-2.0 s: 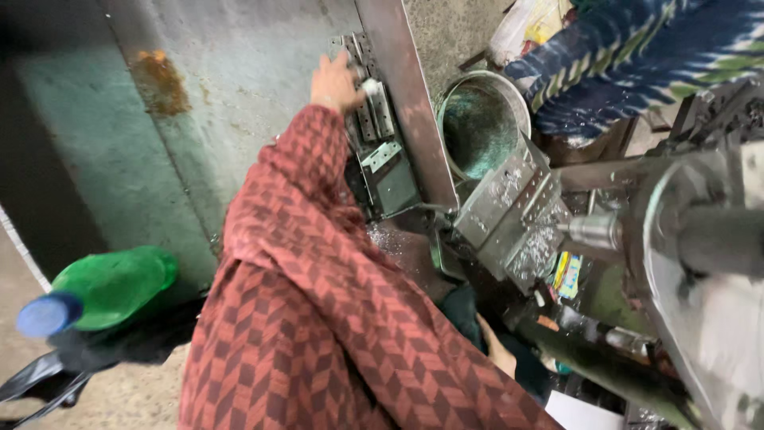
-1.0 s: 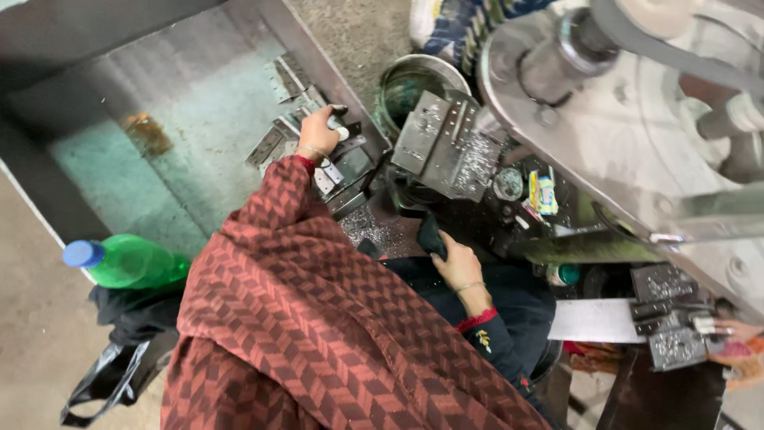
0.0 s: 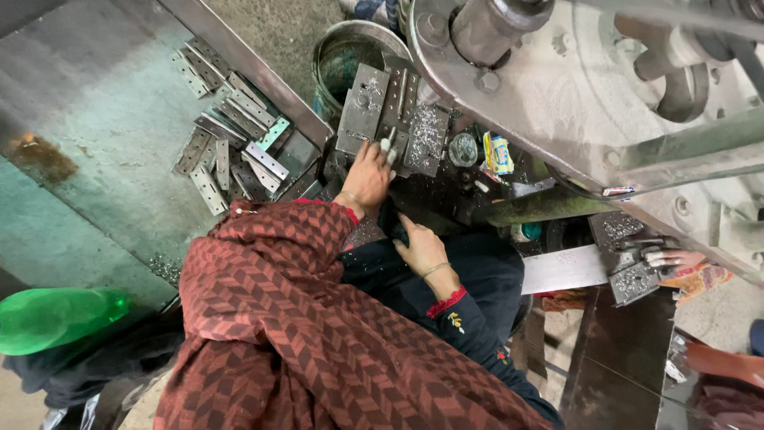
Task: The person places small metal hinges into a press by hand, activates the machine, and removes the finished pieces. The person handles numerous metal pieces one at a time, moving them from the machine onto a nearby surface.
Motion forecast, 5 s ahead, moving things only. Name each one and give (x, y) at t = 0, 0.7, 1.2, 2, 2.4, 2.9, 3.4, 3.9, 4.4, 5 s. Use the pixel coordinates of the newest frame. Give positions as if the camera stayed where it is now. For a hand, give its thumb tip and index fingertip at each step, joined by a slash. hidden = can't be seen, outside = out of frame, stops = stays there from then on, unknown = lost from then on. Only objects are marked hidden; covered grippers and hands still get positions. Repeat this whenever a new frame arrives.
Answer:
black padded machine lever: (390, 220) (387, 226) (388, 219) (383, 236) (389, 221) (386, 229) (382, 232) (382, 238) (385, 228) (389, 224)
steel hinge with holes: (402, 94) (401, 86) (398, 81) (401, 73) hidden hidden hidden hidden hidden hidden
steel hinge with holes: (392, 141) (394, 128) (392, 123) (395, 116) (395, 117) (398, 117) (397, 102) (401, 103) (398, 96) (396, 100)
left hand: (387, 174)/(386, 157) (391, 152)/(384, 143) (387, 158)/(382, 148) (390, 144)/(386, 132) (389, 148)/(384, 142) (389, 141)/(385, 133) (391, 140)/(387, 128) (394, 134)/(390, 115) (387, 136)/(386, 120) (386, 142)/(383, 128)
right hand: (396, 243)/(401, 213) (392, 255)/(400, 218) (395, 250)/(405, 209) (389, 259)/(399, 221) (395, 251)/(402, 211) (392, 257)/(401, 216) (387, 260)/(398, 221) (387, 261)/(395, 222) (391, 258)/(397, 217) (394, 250)/(398, 210)

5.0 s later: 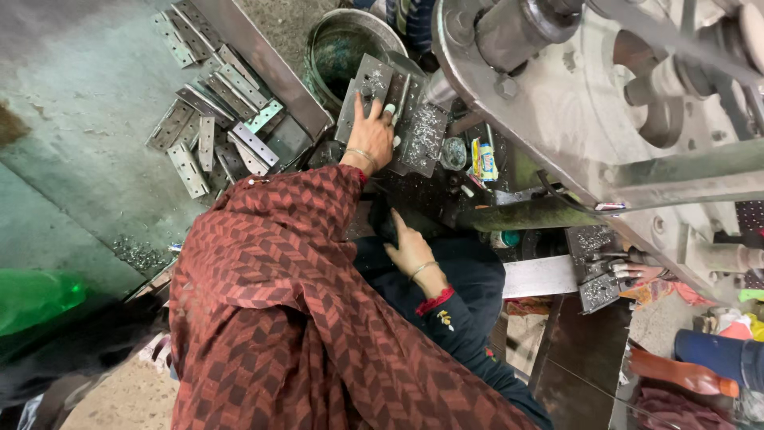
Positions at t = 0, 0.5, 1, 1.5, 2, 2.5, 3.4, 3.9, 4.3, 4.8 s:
steel hinge with holes: (401, 98) (406, 98) (391, 136) (389, 149) (398, 147) (391, 152) (394, 128) (393, 126) (395, 120) (398, 115)
left hand: (387, 139)/(384, 124) (391, 134)/(388, 116) (371, 177)/(368, 170) (369, 176)/(372, 163) (385, 155)/(392, 144) (372, 138)/(378, 116) (385, 152)/(382, 137) (385, 151)/(378, 143) (386, 151)/(384, 140) (388, 141)/(384, 132)
right hand: (385, 248)/(393, 208) (374, 259)/(390, 219) (384, 246)/(396, 204) (383, 250)/(394, 209) (400, 209)/(416, 183) (411, 178)/(413, 162) (378, 261)/(393, 222) (389, 247)/(399, 208) (381, 252)/(397, 213) (379, 260)/(392, 220)

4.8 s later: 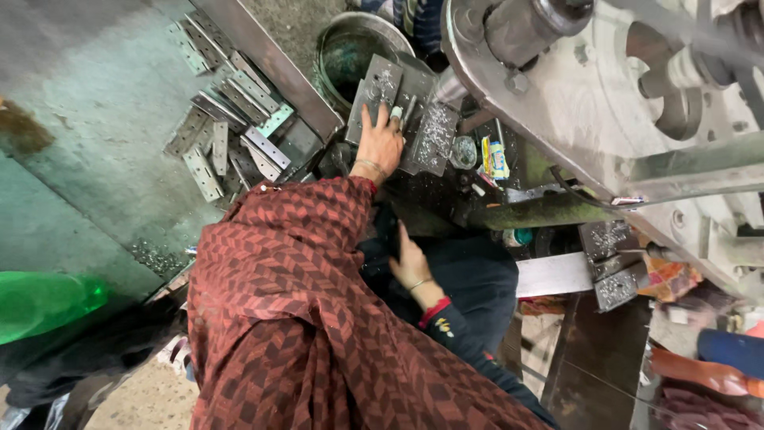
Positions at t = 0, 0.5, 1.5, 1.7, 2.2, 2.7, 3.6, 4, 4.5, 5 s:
black padded machine lever: (387, 231) (384, 230) (394, 219) (388, 230) (395, 221) (386, 227) (394, 221) stops
steel hinge with holes: (407, 116) (408, 104) (409, 103) (411, 102) (409, 103) (409, 100) (410, 91) stops
steel hinge with holes: (221, 147) (221, 147) (221, 147) (221, 147) (221, 147) (221, 147) (221, 147) (214, 135) (206, 121) (181, 91)
left hand: (398, 142)/(393, 133) (397, 134)/(396, 119) (396, 150)/(393, 142) (397, 149)/(392, 142) (400, 144)/(393, 131) (398, 141)/(394, 127) (372, 117)/(368, 96) (252, 139)/(233, 122) (216, 127)/(203, 114) (180, 107)/(153, 77)
right hand: (390, 260)/(403, 220) (389, 257)/(400, 219) (399, 246)/(408, 207) (394, 256)/(405, 217) (400, 248)/(410, 207) (391, 254)/(404, 215) (396, 245)/(404, 208) stops

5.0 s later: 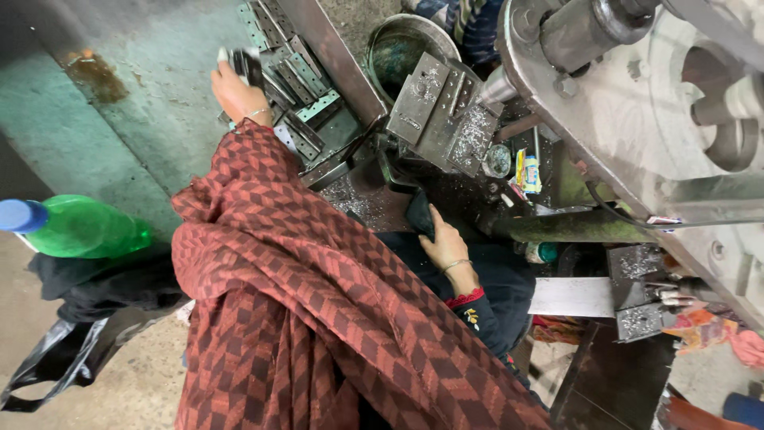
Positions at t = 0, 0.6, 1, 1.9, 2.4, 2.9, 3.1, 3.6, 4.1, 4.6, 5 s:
steel hinge with holes: (457, 94) (457, 94) (457, 94) (457, 94) (457, 94) (459, 84) (459, 81) (462, 81) (463, 78) hidden hidden
steel hinge with holes: (245, 68) (354, 35) (385, 89) (445, 140) (441, 132) (445, 119) (445, 116) (446, 115) (447, 113) (447, 103) (451, 98)
left hand: (239, 84)/(221, 53) (349, 53)/(333, 14) (365, 75)/(354, 46) (430, 124)/(434, 100) (429, 155)/(425, 150) (434, 147)/(429, 140) (432, 149)/(427, 139) (432, 151)/(428, 142) (434, 142)/(430, 131) (437, 131)/(433, 122) (434, 138)/(432, 124)
right hand: (421, 238)/(432, 203) (417, 239)/(429, 204) (419, 241)/(430, 205) (419, 240)/(433, 203) (420, 239)/(433, 203) (412, 248)/(427, 213) stops

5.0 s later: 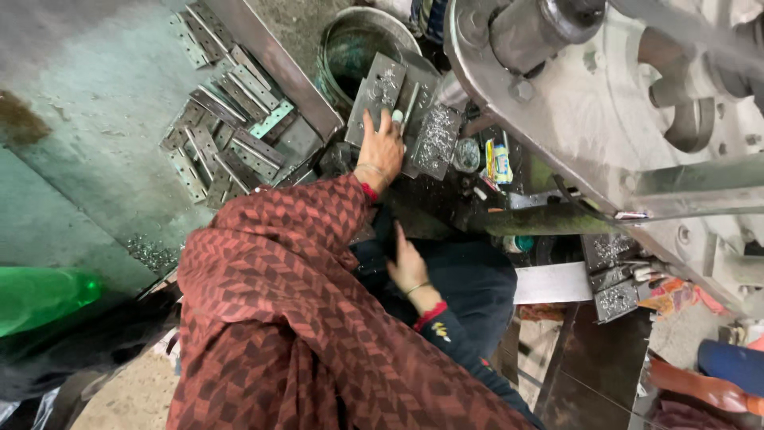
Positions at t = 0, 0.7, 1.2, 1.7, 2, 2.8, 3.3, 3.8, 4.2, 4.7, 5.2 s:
black padded machine lever: (384, 233) (383, 228) (386, 221) (387, 222) (391, 219) (391, 219) (380, 229) (382, 221) (373, 233) (378, 231) (378, 227)
steel hinge with holes: (409, 104) (411, 98) (396, 144) (398, 154) (427, 156) (395, 143) (396, 129) (394, 126) (389, 121) stops
left hand: (399, 144)/(395, 128) (398, 137)/(394, 123) (385, 185)/(382, 174) (387, 159)/(394, 146) (401, 147)/(402, 135) (392, 173)/(389, 149) (390, 157)/(384, 149) (382, 158)/(380, 152) (381, 147)/(377, 135) stops
right hand: (388, 258)/(400, 217) (387, 258)/(399, 217) (390, 252)/(400, 209) (389, 233)/(404, 207) (430, 185)/(453, 169) (399, 188)/(400, 165) (383, 257)/(395, 219) (386, 251)/(397, 211) (373, 259)/(390, 218) stops

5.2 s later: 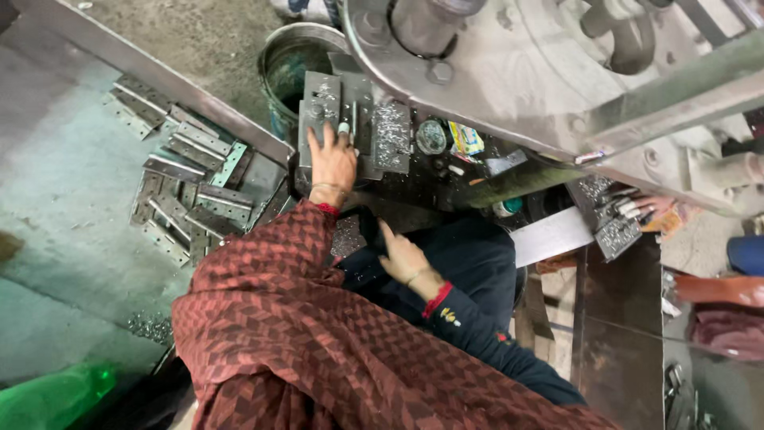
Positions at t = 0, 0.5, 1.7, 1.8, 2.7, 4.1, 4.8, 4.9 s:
steel hinge with holes: (355, 122) (357, 120) (359, 102) (359, 101) (358, 97) (358, 97) (358, 89) (359, 86)
steel hinge with holes: (224, 202) (224, 202) (224, 202) (224, 202) (224, 202) (362, 152) (351, 139) (350, 135)
left hand: (352, 149)/(346, 138) (353, 148)/(351, 134) (359, 145)/(351, 126) (358, 143)/(351, 125) (252, 164)/(244, 144) (343, 128)/(344, 103) (359, 156)/(349, 152) (359, 154)/(349, 149)

